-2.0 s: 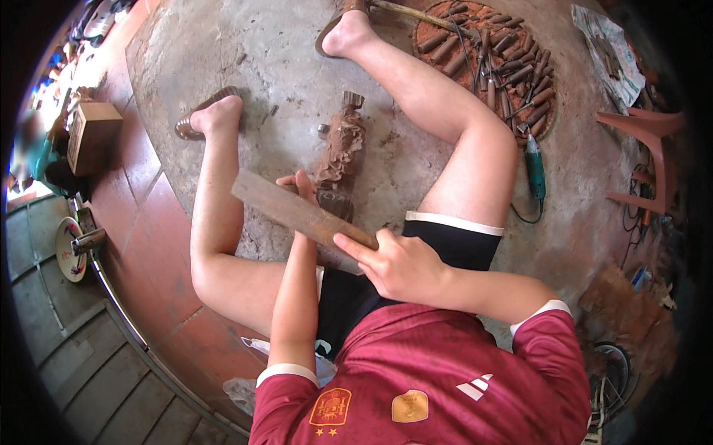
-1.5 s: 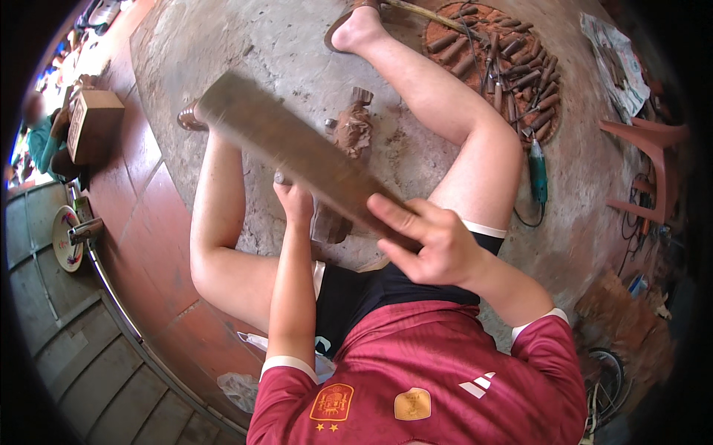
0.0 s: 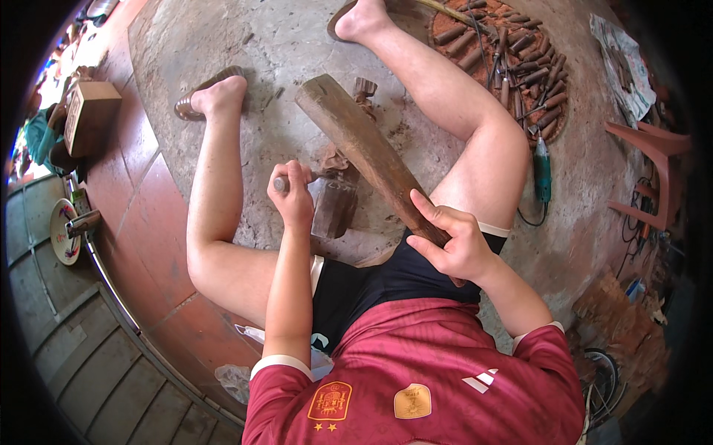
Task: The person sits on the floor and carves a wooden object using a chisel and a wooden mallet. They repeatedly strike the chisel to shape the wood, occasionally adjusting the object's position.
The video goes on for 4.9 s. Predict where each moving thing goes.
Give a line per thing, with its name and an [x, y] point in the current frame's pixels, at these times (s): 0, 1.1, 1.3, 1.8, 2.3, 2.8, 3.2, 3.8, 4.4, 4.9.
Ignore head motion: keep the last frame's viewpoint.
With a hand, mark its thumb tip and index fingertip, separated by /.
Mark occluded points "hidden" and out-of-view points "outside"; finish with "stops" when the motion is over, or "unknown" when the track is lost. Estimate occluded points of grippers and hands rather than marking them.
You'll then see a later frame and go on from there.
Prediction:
long flat wooden mallet: [374, 159] [353, 171] [355, 169] [354, 168] [336, 172] [327, 171] [350, 162] [351, 163] [342, 173] [320, 192]
wood carving chisel: [299, 180] [301, 189] [303, 188] [307, 187] [308, 179] [311, 169] [313, 159] [299, 188] [300, 187] [304, 173]
left hand: [294, 162]/[298, 176] [311, 167]/[315, 182] [314, 165]/[317, 180] [318, 166]/[320, 181] [326, 166]/[325, 162] [338, 155]/[335, 152] [328, 150]/[330, 152] [305, 167]/[309, 182] [307, 166]/[313, 174] [322, 151]/[321, 162]
right hand: [413, 242]/[414, 189] [406, 248]/[396, 198] [409, 248]/[400, 196] [410, 249]/[401, 198] [407, 243]/[389, 202] [398, 239]/[377, 202] [406, 225]/[388, 180] [411, 237]/[397, 189] [403, 244]/[384, 202] [386, 245]/[357, 216]

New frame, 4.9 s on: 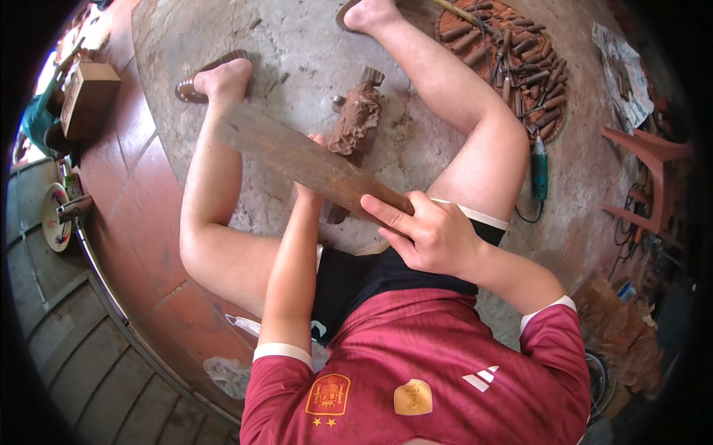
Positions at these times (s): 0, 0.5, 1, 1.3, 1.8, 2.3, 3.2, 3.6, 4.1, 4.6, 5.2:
long flat wooden mallet: [325, 174] [347, 137] [354, 142] [341, 145] [340, 138] [339, 120] [341, 126] [348, 119] [420, 140] [411, 134] [411, 137]
wood carving chisel: [305, 158] [310, 145] [295, 157] [292, 154] [308, 142] [315, 141] [311, 147] [317, 148] [305, 143] [304, 144] [307, 134]
left hand: [323, 138]/[321, 149] [324, 133]/[327, 131] [299, 137]/[306, 149] [305, 135]/[309, 136] [323, 130]/[327, 128] [333, 131]/[335, 126] [329, 133]/[328, 130] [329, 134]/[330, 139] [311, 133]/[308, 128] [310, 125]/[311, 124] [316, 121]/[311, 125]
right hand: [390, 230]/[363, 198] [399, 205]/[379, 159] [405, 215]/[391, 164] [398, 218]/[382, 168] [393, 198]/[375, 149] [392, 200]/[374, 150] [401, 217]/[387, 174] [412, 205]/[404, 146] [431, 198]/[439, 157] [427, 202]/[434, 157] [425, 204]/[433, 155]

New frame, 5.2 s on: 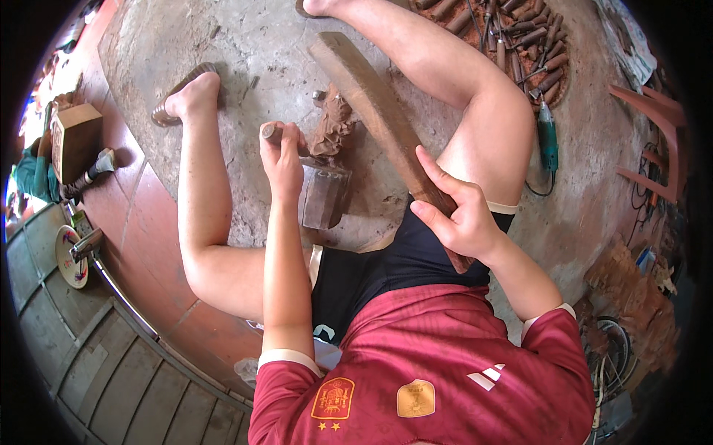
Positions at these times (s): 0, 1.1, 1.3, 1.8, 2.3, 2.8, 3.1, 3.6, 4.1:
long flat wooden mallet: [392, 131] [303, 199] [309, 204] [282, 237] [300, 198] [421, 107] [405, 115] [406, 109] [403, 119]
wood carving chisel: [285, 140] [301, 169] [298, 169] [290, 170] [286, 164] [282, 158] [284, 160] [280, 151] [285, 149]
left hand: [291, 125]/[287, 130] [296, 148]/[288, 153] [297, 154]/[289, 158] [302, 157]/[291, 160] [295, 152]/[291, 157] [289, 146]/[281, 149] [285, 141]/[283, 150] [273, 132]/[278, 136] [285, 132]/[282, 137]
right hand: [417, 205]/[419, 149] [372, 250]/[335, 220] [376, 252]/[339, 232] [371, 264]/[338, 255] [376, 255]/[345, 228] [435, 196]/[447, 144] [431, 204]/[439, 153] [428, 204]/[439, 151] [427, 210]/[437, 156]

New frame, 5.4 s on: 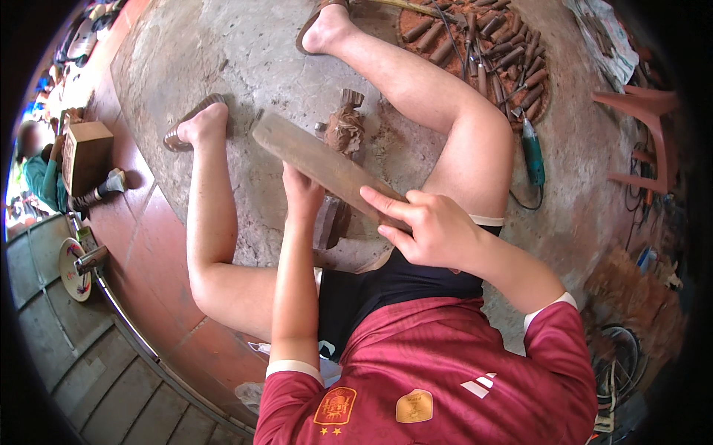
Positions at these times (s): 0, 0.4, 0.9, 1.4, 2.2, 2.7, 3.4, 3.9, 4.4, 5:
long flat wooden mallet: [340, 177] [334, 177] [331, 168] [315, 156] [313, 181] [307, 247] [359, 173] [397, 155] [400, 178] [383, 172]
wood carving chisel: hidden hidden hidden hidden hidden [297, 200] [307, 189] [305, 184] stops
left hand: [322, 160]/[311, 149] [311, 155]/[292, 146] [307, 155]/[290, 145] [315, 154]/[297, 139] [319, 173]/[314, 166] [312, 192]/[307, 186] [318, 183]/[312, 177] [310, 172]/[299, 171] stops
right hand: [390, 233]/[366, 190] [385, 236]/[363, 189] [381, 233]/[359, 179] [370, 221]/[347, 175] [379, 246]/[354, 210] [379, 281]/[351, 263] [392, 224]/[388, 182] [398, 186]/[406, 148] [400, 207]/[411, 169] [379, 200]/[392, 159]

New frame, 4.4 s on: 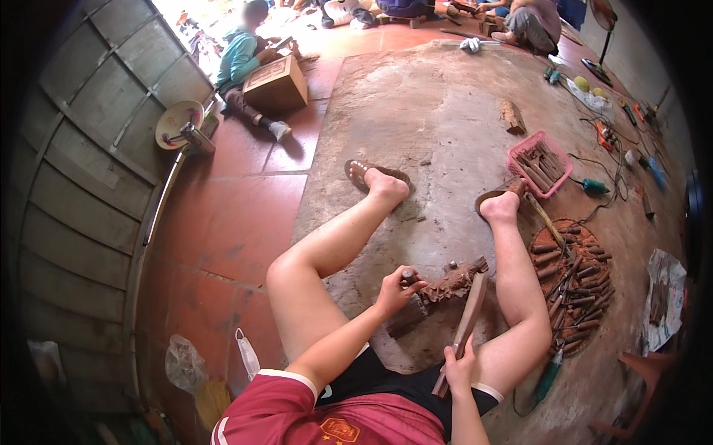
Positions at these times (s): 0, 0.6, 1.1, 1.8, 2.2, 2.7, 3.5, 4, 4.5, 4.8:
long flat wooden mallet: [463, 332] [455, 320] [451, 317] [454, 321] [453, 321] [472, 303] [439, 274] [423, 246] [430, 257] [424, 261]
wood carving chisel: [412, 285] [414, 283] [410, 279] [389, 267] [401, 274] [407, 273] [410, 277] [412, 280] [407, 263] [409, 267]
left hand: [425, 283]/[416, 274] [425, 284]/[419, 274] [421, 282]/[418, 273] [403, 253]/[394, 260] [415, 263]/[409, 271] [423, 265]/[416, 273] [425, 267]/[427, 266] [420, 260]/[420, 261] stops
right hand: [448, 349]/[473, 332] [439, 335]/[466, 317] [436, 336]/[465, 316] [435, 337]/[467, 319] [434, 337]/[465, 322] [458, 340]/[484, 309] [459, 311]/[451, 276] [444, 303]/[435, 267] stops

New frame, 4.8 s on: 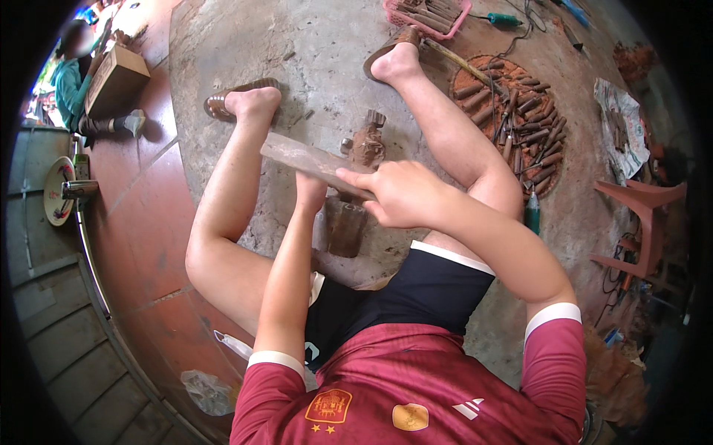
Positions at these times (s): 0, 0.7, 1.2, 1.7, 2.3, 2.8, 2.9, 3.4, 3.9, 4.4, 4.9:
long flat wooden mallet: [323, 167] [399, 182] stops
wood carving chisel: [319, 175] [331, 184] [320, 181] [295, 187] [276, 188] [267, 197] [268, 197] [273, 196] [270, 196] [276, 195] [280, 194]
carved wooden statue: [356, 186] [356, 186] [345, 183] [334, 190] [335, 195] [342, 182] [347, 185] [363, 187] [360, 186] [378, 182] [365, 182]
left hand: [327, 159]/[328, 158] [342, 171]/[339, 184] [331, 169]/[331, 183] [305, 168]/[307, 180] [278, 167]/[284, 180] [266, 172]/[272, 185] [262, 172]/[269, 185] [270, 171]/[276, 184] [267, 171]/[274, 185] [274, 170]/[279, 185] [278, 170]/[284, 184]
right hand: [369, 203]/[340, 168] [394, 206]/[414, 176] [341, 248]/[380, 203] [341, 256]/[364, 203] [350, 257]/[361, 206] [356, 248]/[376, 205] [357, 246]/[371, 211] [386, 232]/[403, 212] [364, 248]/[405, 208] [374, 238]/[410, 210] [367, 244]/[391, 208]

